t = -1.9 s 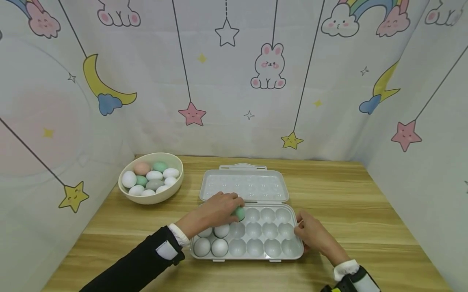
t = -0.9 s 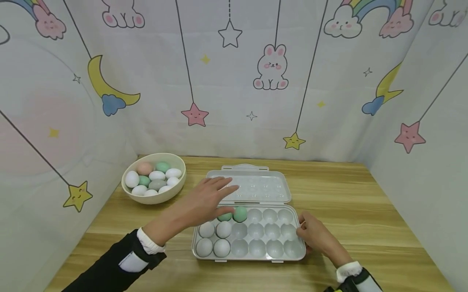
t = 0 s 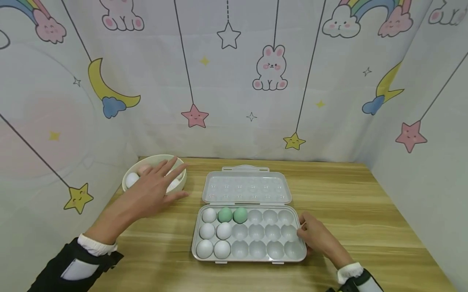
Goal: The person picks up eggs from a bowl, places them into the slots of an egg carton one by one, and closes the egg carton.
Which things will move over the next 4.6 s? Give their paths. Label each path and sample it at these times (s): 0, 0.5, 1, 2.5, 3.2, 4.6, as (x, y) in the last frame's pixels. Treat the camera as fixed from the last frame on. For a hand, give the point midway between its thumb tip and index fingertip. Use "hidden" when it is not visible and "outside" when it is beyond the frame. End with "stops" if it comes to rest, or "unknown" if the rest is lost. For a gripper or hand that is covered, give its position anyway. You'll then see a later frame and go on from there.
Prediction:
white egg: (132, 179) hidden hidden (135, 177) (132, 175) (188, 163)
left hand: (184, 177) (156, 163) (146, 165) (139, 176) (135, 173) (188, 160)

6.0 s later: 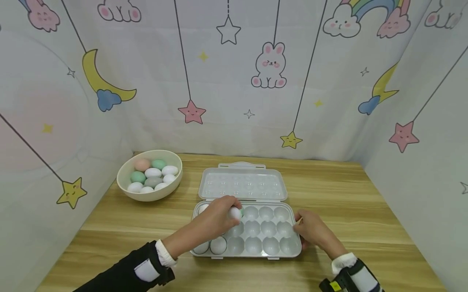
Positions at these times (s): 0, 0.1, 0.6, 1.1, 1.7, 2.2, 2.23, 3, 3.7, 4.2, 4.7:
white egg: (235, 215) (235, 217) (239, 223) (238, 226) stops
left hand: (236, 214) (235, 215) (239, 222) (239, 225) (238, 223) (232, 215) (231, 214) (187, 179) (149, 155) (146, 157) (146, 160)

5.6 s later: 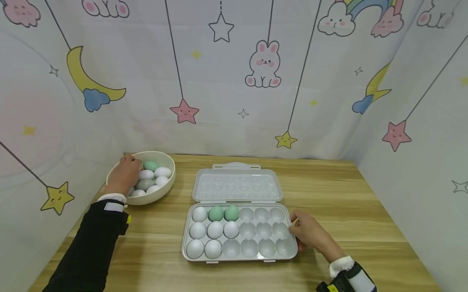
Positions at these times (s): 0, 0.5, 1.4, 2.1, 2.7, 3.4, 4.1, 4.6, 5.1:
pinkish-brown egg: (137, 165) (135, 158) (185, 173) (227, 231) (233, 247) stops
left hand: (138, 164) (137, 155) (185, 174) (225, 229) (232, 244) (232, 246) (233, 247) (223, 235) (202, 213)

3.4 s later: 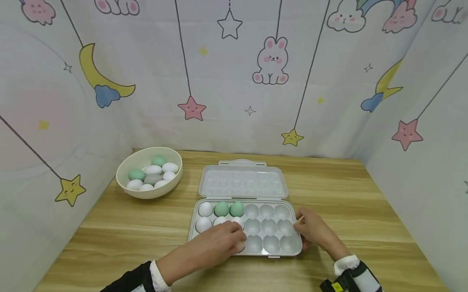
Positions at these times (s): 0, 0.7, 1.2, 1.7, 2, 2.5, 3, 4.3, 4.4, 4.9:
left hand: (237, 241) (238, 241) (228, 229) (208, 207) (189, 189) (163, 167) (152, 158) (155, 165) stops

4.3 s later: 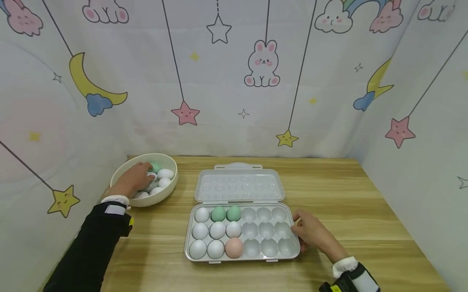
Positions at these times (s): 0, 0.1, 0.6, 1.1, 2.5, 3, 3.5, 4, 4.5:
white egg: (151, 176) (151, 176) (151, 176) (149, 174) (192, 149) (225, 167) (245, 189) (246, 201) (249, 212)
left hand: (151, 172) (151, 172) (152, 174) (152, 172) (192, 145) (225, 167) (246, 189) (247, 200) (250, 207)

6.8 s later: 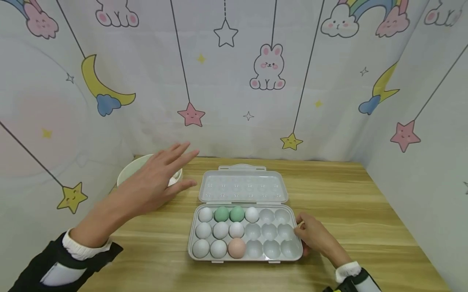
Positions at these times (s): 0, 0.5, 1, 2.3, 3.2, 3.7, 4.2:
white egg: (170, 173) (170, 173) (170, 173) (172, 171) (173, 172) (168, 164) (161, 150)
left hand: (195, 168) (163, 156) (151, 155) (174, 168) (174, 171) (169, 162) (163, 146)

